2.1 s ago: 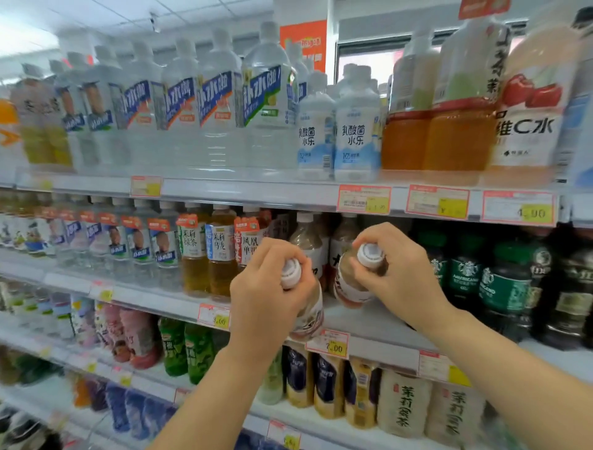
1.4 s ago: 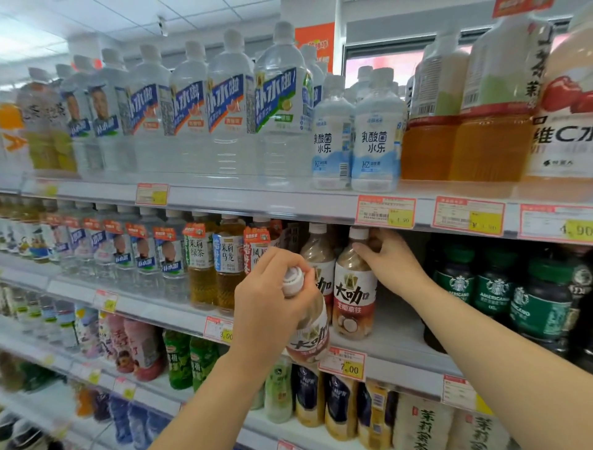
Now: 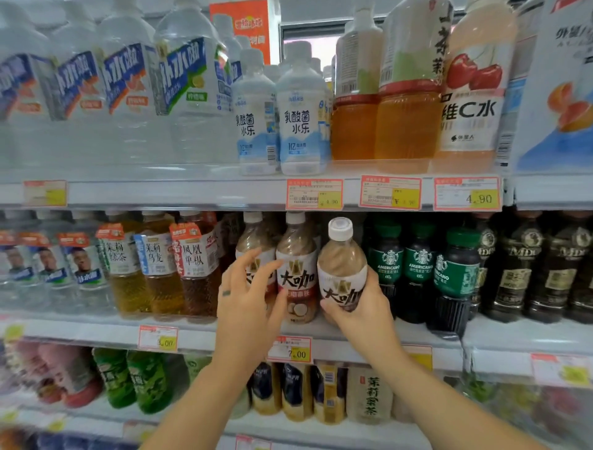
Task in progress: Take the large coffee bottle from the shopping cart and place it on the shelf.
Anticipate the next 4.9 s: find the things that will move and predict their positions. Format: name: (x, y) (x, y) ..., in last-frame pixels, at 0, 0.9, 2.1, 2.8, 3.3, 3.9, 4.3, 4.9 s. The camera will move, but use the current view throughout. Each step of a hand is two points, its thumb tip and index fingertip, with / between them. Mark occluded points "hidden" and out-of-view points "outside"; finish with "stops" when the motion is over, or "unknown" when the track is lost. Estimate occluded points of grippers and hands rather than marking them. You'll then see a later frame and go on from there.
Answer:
coconut latte bottle with white cap: (341, 269) (338, 259) hidden hidden hidden (337, 250) (337, 250) hidden
coconut latte bottle with white cap: hidden hidden outside outside outside (272, 430) (390, 306) (337, 272)
coconut latte bottle with white cap: hidden hidden outside outside outside (158, 438) (303, 317) (285, 293)
left hand: (286, 287)/(277, 260) (285, 313)/(278, 274) outside outside outside (175, 356)/(144, 339) (301, 281)/(281, 259) (295, 259)/(278, 237)
right hand: (320, 303)/(349, 261) (314, 310)/(324, 284) outside outside outside (291, 349)/(277, 341) (411, 261)/(391, 251) (324, 232)/(334, 228)

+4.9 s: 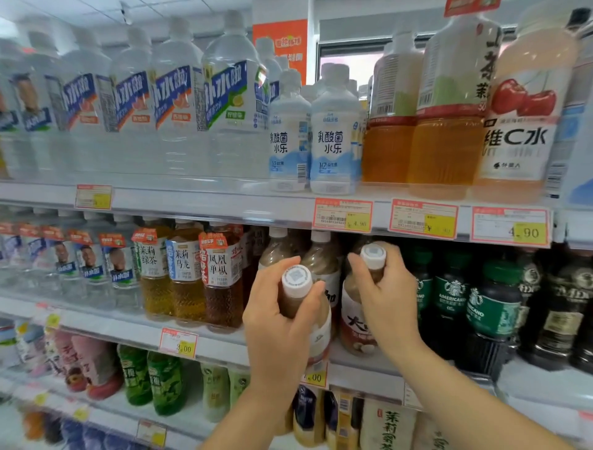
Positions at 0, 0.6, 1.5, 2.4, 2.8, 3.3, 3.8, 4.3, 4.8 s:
coconut latte bottle with white cap: (322, 264) (322, 264) (322, 264) (322, 277) (318, 284) (317, 264) (317, 285) stops
coconut latte bottle with white cap: (361, 299) (379, 259) (369, 285) (361, 264) (361, 264) hidden hidden hidden hidden
coconut latte bottle with white cap: (307, 315) (374, 329) (439, 363) (407, 310) (361, 292) stops
coconut latte bottle with white cap: (277, 251) (277, 251) (277, 251) (277, 251) (277, 251) (277, 251) (276, 275) stops
left hand: (319, 281)/(303, 257) (401, 281)/(385, 259) (382, 363)/(367, 323) (328, 324)/(330, 312) (298, 324)/(307, 305) (334, 300)/(342, 275) (305, 299)/(287, 261) (324, 312)/(297, 263) (334, 317)/(296, 267)
right hand: (350, 253)/(360, 251) (344, 396)/(354, 309) (419, 408)/(431, 345) (372, 360)/(396, 304) (327, 315)/(369, 278) (340, 321)/(373, 280) (348, 320)/(384, 279) (347, 316)/(387, 277) (354, 331)/(359, 282)

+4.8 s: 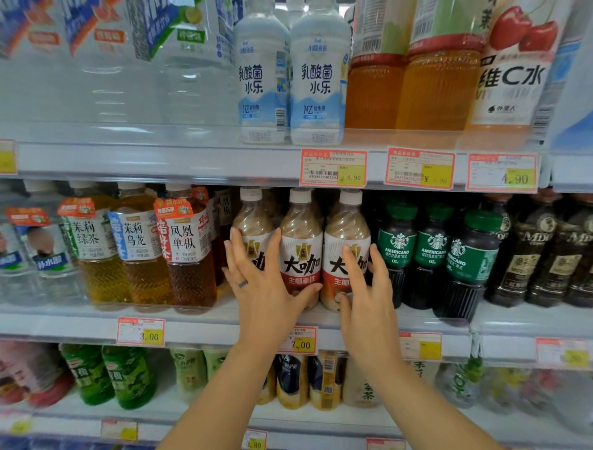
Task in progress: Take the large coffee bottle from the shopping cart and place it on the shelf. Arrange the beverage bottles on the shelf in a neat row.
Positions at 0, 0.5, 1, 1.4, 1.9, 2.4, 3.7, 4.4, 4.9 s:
coconut latte bottle with white cap: (347, 251) (347, 249) (346, 248) (346, 249) (349, 250) (348, 241) (382, 234) stops
coconut latte bottle with white cap: (252, 241) (252, 242) (250, 245) (252, 243) (253, 241) (255, 247) (262, 248) stops
green-capped Starbucks Americano bottle: (470, 265) (470, 265) (470, 265) (470, 265) (470, 265) (470, 265) (492, 265) (519, 261) (457, 255)
left hand: (321, 282)/(276, 234) (318, 282)/(273, 236) (324, 247)/(288, 208) (312, 261)/(286, 218) (310, 275)/(279, 233) (271, 275)/(232, 226) (432, 258)/(440, 224) (418, 269)/(431, 217) (410, 247)/(402, 204)
right hand: (340, 294)/(346, 243) (339, 289)/(348, 241) (334, 263)/(335, 211) (336, 281)/(343, 230) (335, 292)/(367, 245) (296, 278)/(293, 228) (469, 283)/(512, 244) (488, 286)/(551, 247) (442, 271)/(471, 230)

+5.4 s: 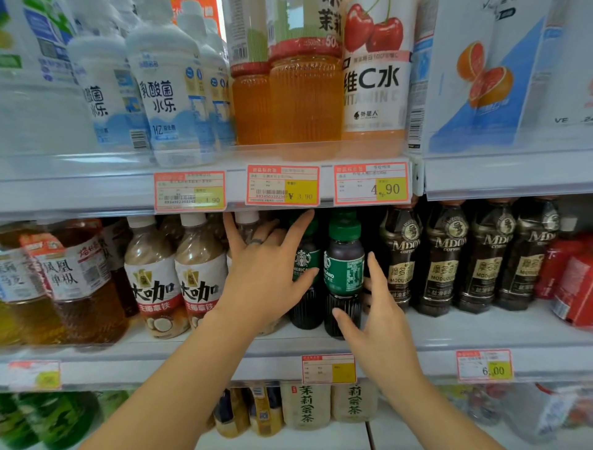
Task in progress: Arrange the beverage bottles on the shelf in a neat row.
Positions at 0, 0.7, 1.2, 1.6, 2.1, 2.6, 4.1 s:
left hand: (312, 265)/(301, 207) (312, 265)/(302, 206) (313, 266)/(302, 205) (319, 275)/(302, 204) (315, 285)/(299, 208) (401, 306)/(398, 260) (489, 245)/(492, 208)
right hand: (332, 307)/(371, 248) (329, 308)/(357, 250) (330, 304)/(363, 246) (327, 302)/(370, 241) (330, 302)/(368, 245) (465, 287)/(474, 261) (512, 268)/(539, 236)

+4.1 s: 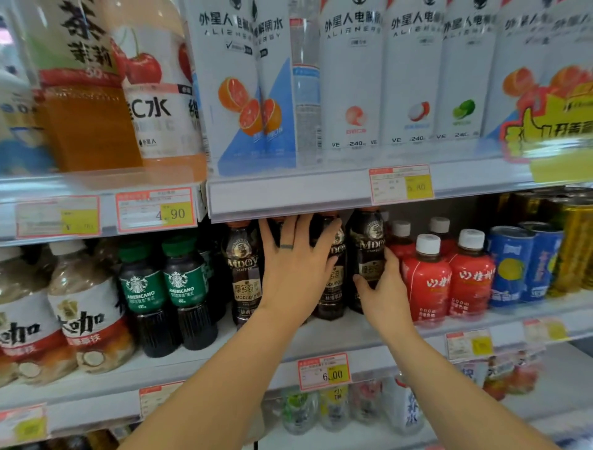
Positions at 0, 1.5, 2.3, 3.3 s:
left hand: (327, 255)/(325, 221) (263, 298)/(216, 252) (269, 301)/(237, 251) (293, 302)/(264, 263)
right hand: (356, 274)/(379, 242) (285, 290)/(308, 251) (321, 283)/(342, 254) (356, 271)/(389, 240)

